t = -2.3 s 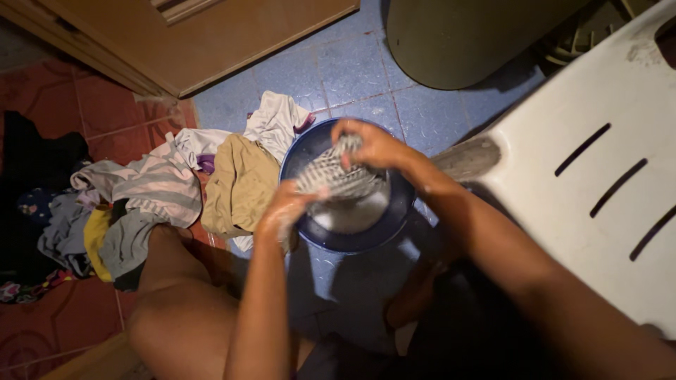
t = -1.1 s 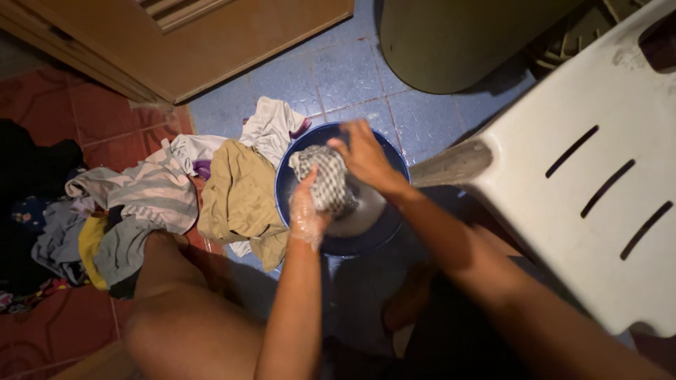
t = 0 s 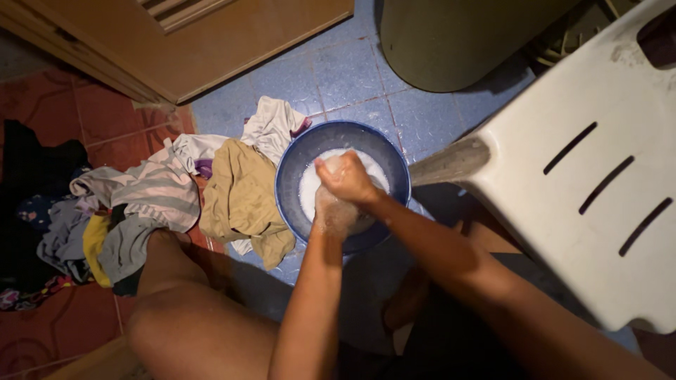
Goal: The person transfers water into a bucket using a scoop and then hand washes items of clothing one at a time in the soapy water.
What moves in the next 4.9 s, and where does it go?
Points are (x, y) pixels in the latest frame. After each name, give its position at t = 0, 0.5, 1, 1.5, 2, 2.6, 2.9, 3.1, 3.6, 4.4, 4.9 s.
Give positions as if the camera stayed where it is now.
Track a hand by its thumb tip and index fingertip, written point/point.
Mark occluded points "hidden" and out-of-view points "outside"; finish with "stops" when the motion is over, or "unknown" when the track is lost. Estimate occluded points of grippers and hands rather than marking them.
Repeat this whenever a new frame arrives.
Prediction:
black and white checkered garment: (336, 192) (333, 181) (302, 166) (337, 192) (336, 173) (324, 179) (337, 181) (336, 183) (307, 173) (329, 183) (339, 169)
left hand: (334, 174)/(346, 169) (347, 181)/(346, 176) (260, 138)/(271, 135) (321, 166)/(335, 164) (328, 174)/(318, 166) (288, 167)/(307, 163) (318, 165)/(335, 163) (317, 164)/(334, 162) (256, 150)/(271, 149) (316, 166)/(327, 164) (332, 164)/(331, 163)
right hand: (311, 180)/(319, 173) (336, 157)/(347, 158) (351, 193)/(352, 184) (314, 168)/(316, 171) (346, 123)/(359, 140) (321, 189)/(316, 179) (303, 162)/(316, 169) (300, 191)/(310, 198) (347, 194)/(343, 174) (313, 188)/(314, 183) (345, 190)/(342, 166)

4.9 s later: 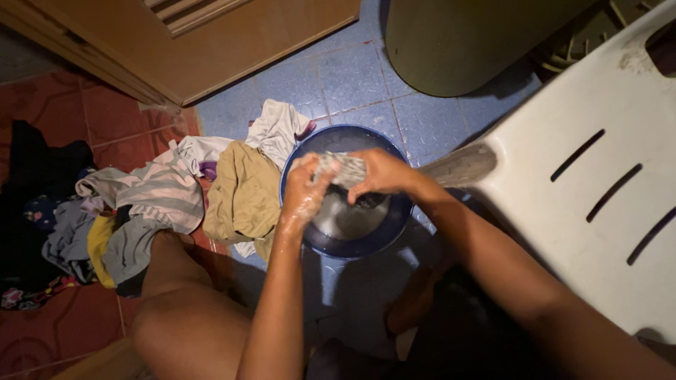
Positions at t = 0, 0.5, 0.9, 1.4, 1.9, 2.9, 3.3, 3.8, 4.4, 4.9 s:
black and white checkered garment: (342, 173) (325, 180) (346, 181) (335, 178) (329, 190) (315, 172) (320, 192) (339, 188) (322, 180) (346, 189)
left hand: (335, 168)/(334, 167) (311, 170)/(321, 169) (323, 168)/(333, 169) (340, 171)/(329, 165) (336, 177)/(330, 161) (287, 147)/(293, 140) (310, 165)/(317, 167) (325, 167)/(336, 170) (277, 168)/(294, 165) (321, 171)/(341, 170)
right hand: (347, 194)/(345, 170) (309, 212)/(306, 200) (315, 198)/(313, 191) (346, 197)/(346, 179) (310, 198)/(312, 191) (335, 204)/(333, 193) (306, 206)/(311, 194) (309, 180)/(320, 190) (352, 187)/(353, 179) (311, 187)/(318, 182)

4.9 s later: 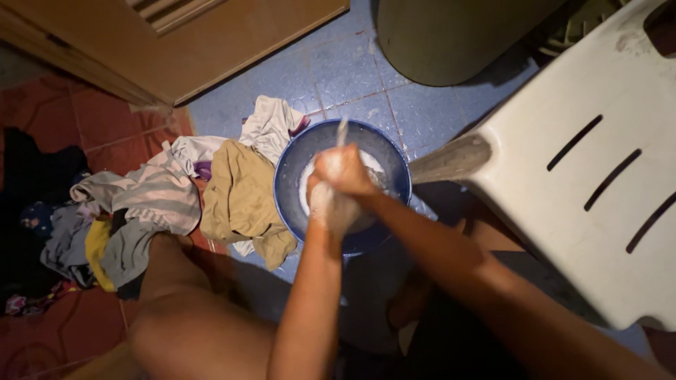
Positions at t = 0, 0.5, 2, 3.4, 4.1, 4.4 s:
black and white checkered garment: (343, 185) (334, 175) (343, 185) (339, 193) (317, 173) (351, 190)
left hand: (318, 167)/(338, 166) (311, 153)/(312, 152) (333, 166)/(330, 168) (330, 172)/(333, 169) (265, 156)/(278, 152) (305, 172)/(318, 170)
right hand: (307, 184)/(315, 179) (336, 129)/(337, 148) (335, 142)/(344, 152) (328, 159)/(331, 157) (351, 186)/(347, 178) (300, 210)/(298, 196)

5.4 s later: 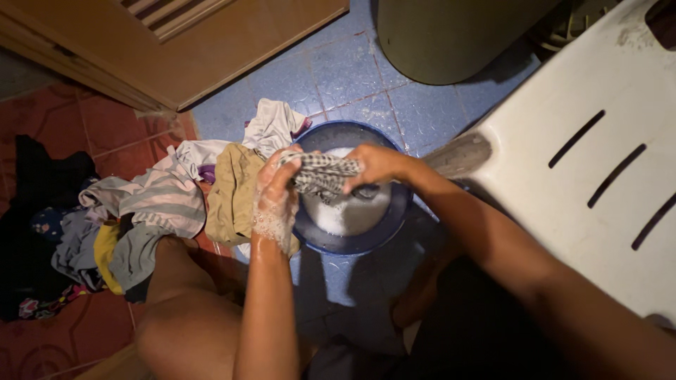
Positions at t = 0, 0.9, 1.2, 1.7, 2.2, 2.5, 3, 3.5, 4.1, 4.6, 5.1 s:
black and white checkered garment: (323, 175) (337, 192) (332, 183) (319, 184) (340, 181) (339, 187) (318, 172) (342, 185) (344, 178) (324, 184) (336, 193)
left hand: (301, 163)/(303, 154) (310, 162)/(331, 162) (349, 183)/(325, 171) (273, 159)/(293, 159) (344, 180)/(332, 164) (345, 183)/(321, 163) (290, 161)/(292, 155) (319, 171)/(332, 168) (335, 168)/(343, 174) (299, 173)/(311, 166) (311, 169)/(327, 160)
right hand: (349, 192)/(344, 179) (312, 170)/(321, 176) (319, 159)/(331, 161) (343, 182)/(332, 164) (306, 191)/(302, 181) (335, 143)/(328, 144) (350, 189)/(349, 175) (302, 197)/(314, 192) (337, 130)/(342, 137) (322, 200)/(314, 180) (306, 192)/(310, 188)

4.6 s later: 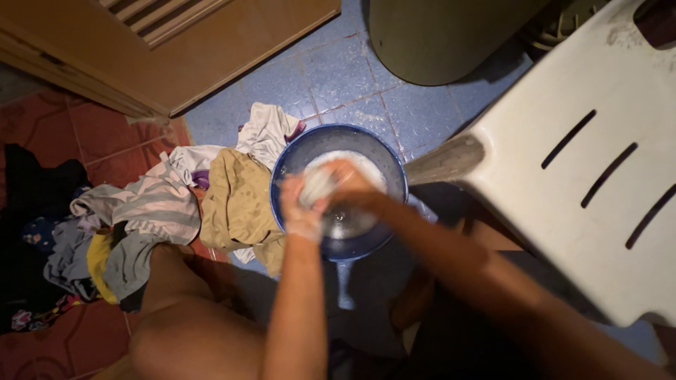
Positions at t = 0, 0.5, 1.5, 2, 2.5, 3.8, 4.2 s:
black and white checkered garment: (319, 187) (331, 196) (302, 179) (356, 184) (334, 185) (342, 192) (335, 181)
left hand: (294, 176)/(305, 169) (306, 171)/(321, 162) (255, 165)/(265, 155) (320, 173)/(338, 164) (340, 201)/(331, 198) (330, 166)/(343, 174) (332, 191)/(323, 189)
right hand: (317, 204)/(308, 183) (300, 195)/(305, 191) (347, 194)/(343, 179) (308, 172)/(306, 161) (340, 135)/(344, 144) (340, 151)/(349, 150) (333, 195)/(338, 186)

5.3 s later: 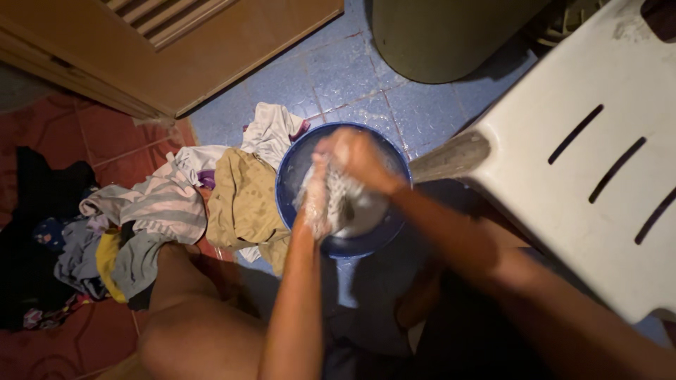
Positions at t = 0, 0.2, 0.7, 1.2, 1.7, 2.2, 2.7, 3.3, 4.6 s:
black and white checkered garment: (335, 195) (339, 175) (322, 184) (327, 191) (329, 184) (320, 184) (345, 200) (331, 188) (325, 180)
left hand: (329, 159)/(350, 164) (322, 174)/(329, 184) (295, 165)/(315, 162) (322, 165)/(333, 158) (329, 165)/(337, 158) (266, 158)/(295, 155) (327, 170)/(342, 165) (317, 179)/(323, 178) (302, 161)/(307, 153)
right hand: (328, 143)/(341, 159) (345, 129)/(348, 144) (309, 204)/(306, 189) (293, 201)/(300, 191) (349, 143)/(342, 155) (344, 182)/(341, 170) (314, 171)/(314, 168) (343, 155)/(342, 138) (334, 150)/(329, 166)

